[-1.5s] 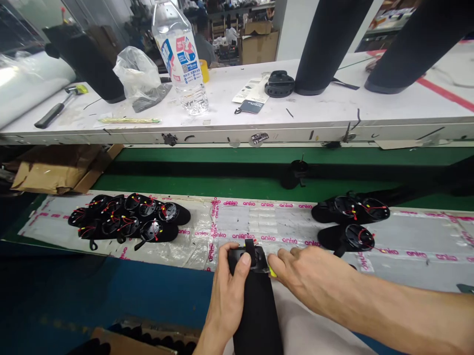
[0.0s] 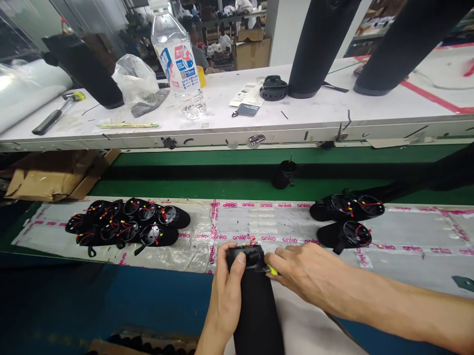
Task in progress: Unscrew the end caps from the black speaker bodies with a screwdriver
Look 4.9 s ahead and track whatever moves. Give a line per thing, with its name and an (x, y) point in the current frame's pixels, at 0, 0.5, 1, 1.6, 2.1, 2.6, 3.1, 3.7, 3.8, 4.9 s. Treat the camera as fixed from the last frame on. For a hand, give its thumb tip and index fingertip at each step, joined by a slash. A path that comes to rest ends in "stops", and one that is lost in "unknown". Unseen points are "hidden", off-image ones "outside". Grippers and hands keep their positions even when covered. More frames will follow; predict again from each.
yellow and black utility knife: (273, 270) (273, 270) (283, 267) (276, 273) (274, 269) (288, 267) (276, 274) (275, 275) (273, 276) (281, 267)
left hand: (238, 251)/(237, 248) (237, 252)/(237, 248) (237, 251)/(239, 248) (239, 251)/(239, 247) (241, 253)/(242, 249) (236, 253)/(241, 245) (239, 260)/(238, 244) (240, 263)/(237, 247) (241, 262)/(237, 247) (238, 266)/(230, 244)
right hand: (276, 271)/(279, 271) (272, 273)/(279, 273) (281, 272)/(288, 274) (283, 270)/(283, 277) (279, 274)/(284, 278) (287, 270)/(287, 270) (278, 276)/(282, 277) (287, 278)/(285, 282) (298, 283)/(286, 285) (287, 269)/(288, 274)

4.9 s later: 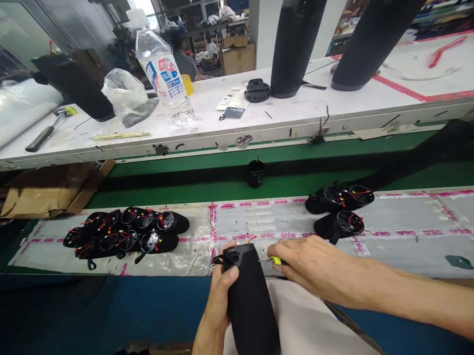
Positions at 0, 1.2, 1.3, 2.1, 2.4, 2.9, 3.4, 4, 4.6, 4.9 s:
yellow and black utility knife: (276, 260) (275, 271) (275, 273) (277, 261) (277, 261) (278, 260) (279, 258) (274, 253) stops
left hand: (235, 264)/(228, 244) (260, 274)/(237, 244) (260, 275)/(236, 245) (251, 269)/(233, 243) (249, 265)/(233, 242) (256, 269)/(237, 241) (261, 272)/(240, 242) (259, 267)/(241, 241) (257, 269)/(241, 242) (255, 267)/(240, 242)
right hand: (283, 262)/(283, 267) (296, 268)/(289, 271) (299, 270)/(291, 275) (280, 258)/(284, 265) (281, 258)/(285, 263) (285, 251)/(282, 255) (280, 246)/(279, 249) (276, 240)/(274, 241) (274, 239)/(270, 240) (270, 239)/(269, 241)

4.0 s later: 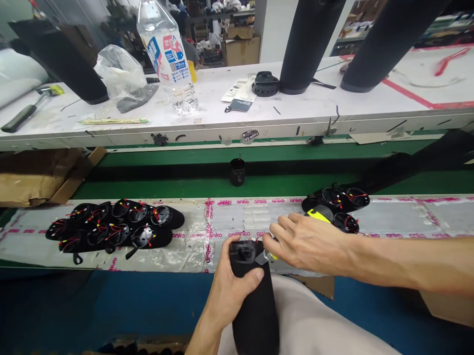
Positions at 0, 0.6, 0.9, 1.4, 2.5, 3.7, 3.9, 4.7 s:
yellow and black utility knife: (276, 252) (274, 253) (272, 251) (271, 260) (270, 266) (257, 265) (259, 266) (256, 275)
black cylindrical speaker body: (254, 298) (253, 297) (253, 298) (252, 301) (254, 299) (239, 285) (237, 291) (238, 286)
left hand: (260, 267)/(241, 239) (258, 268)/(240, 240) (256, 266)/(240, 240) (252, 265)/(235, 238) (252, 265)/(233, 241) (223, 259)/(206, 242) (207, 264)/(222, 244) (214, 266)/(223, 255)
right hand: (277, 239)/(275, 241) (277, 239)/(271, 239) (272, 238)/(270, 240) (283, 252)/(279, 257) (289, 260)/(275, 265) (246, 296)/(247, 254) (246, 304)/(243, 254) (242, 305)/(241, 260)

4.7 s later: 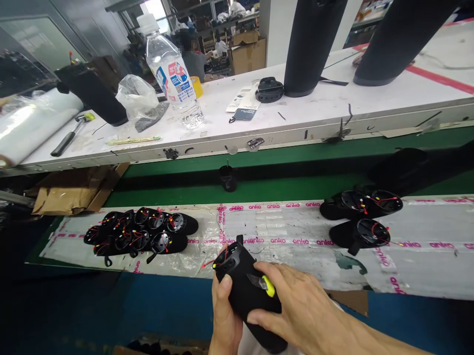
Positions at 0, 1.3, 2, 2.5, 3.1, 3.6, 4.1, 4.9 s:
yellow and black utility knife: (269, 286) (258, 177) (314, 227) (298, 269) (299, 274) (306, 267) (301, 276) (293, 267)
black cylindrical speaker body: (250, 297) hidden (235, 225) stops
black cylindrical speaker body: (227, 177) (233, 178) hidden hidden hidden hidden hidden (333, 339)
right hand: (254, 317)/(252, 269) (252, 180)/(253, 183) (300, 236)/(294, 229) (289, 274)/(296, 270) (295, 277)/(312, 280) (293, 275)/(299, 274) (292, 278)/(306, 281) (286, 274)/(295, 272)

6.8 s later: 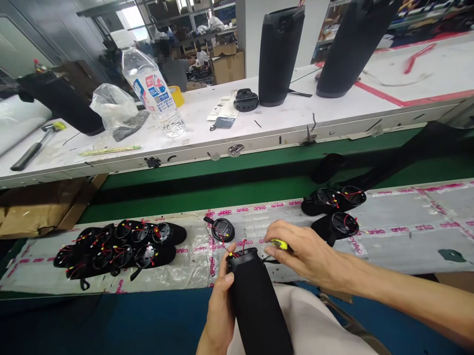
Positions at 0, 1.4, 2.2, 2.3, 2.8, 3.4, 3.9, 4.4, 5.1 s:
yellow and black utility knife: (281, 245) (293, 254) (277, 269) (276, 269) (278, 272) (274, 274) (272, 273) (277, 262) (308, 275)
black cylindrical speaker body: (258, 303) (265, 302) (260, 300) (261, 301) (260, 303) (258, 303) (262, 302) (260, 301) (254, 286)
left hand: (230, 269)/(231, 245) (260, 283)/(241, 245) (252, 277)/(236, 246) (254, 277)/(236, 246) (257, 280)/(236, 248) (260, 276)/(236, 249) (259, 274)/(233, 250) (247, 269)/(230, 246) (246, 258)/(235, 237)
right hand: (268, 249)/(265, 247) (270, 244)/(262, 243) (279, 274)/(274, 272) (278, 270)/(276, 270) (279, 268)/(278, 269) (294, 270)/(284, 273) (292, 272)/(287, 279) (268, 265)/(270, 260) (293, 264)/(292, 269)

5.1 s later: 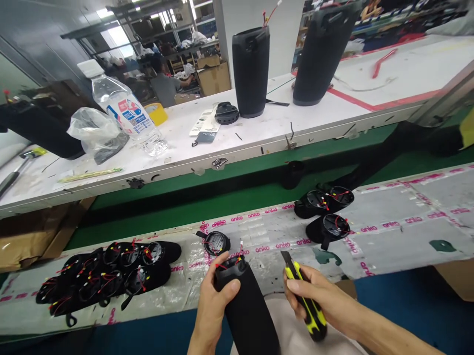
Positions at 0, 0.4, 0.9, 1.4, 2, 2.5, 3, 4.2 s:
yellow and black utility knife: (301, 291) (309, 284) (300, 212) (284, 171) (305, 223) (286, 276) hidden (256, 313)
black cylindrical speaker body: (247, 308) (252, 239) (233, 234) (234, 236) stops
black cylindrical speaker body: (292, 175) (292, 175) (292, 175) (282, 175) (283, 280) (259, 334) outside outside
left hand: (237, 278)/(227, 253) (255, 244)/(247, 222) (237, 235)/(229, 220) (240, 252)/(231, 237) (253, 259)/(270, 224) (268, 295)/(235, 254) (247, 312)/(227, 273) (235, 310)/(208, 292)
right hand: (285, 280)/(286, 284) (293, 267)/(294, 280) (286, 214)/(291, 221) (275, 178)/(278, 173) (299, 245)/(296, 238) (286, 287)/(278, 279) unknown

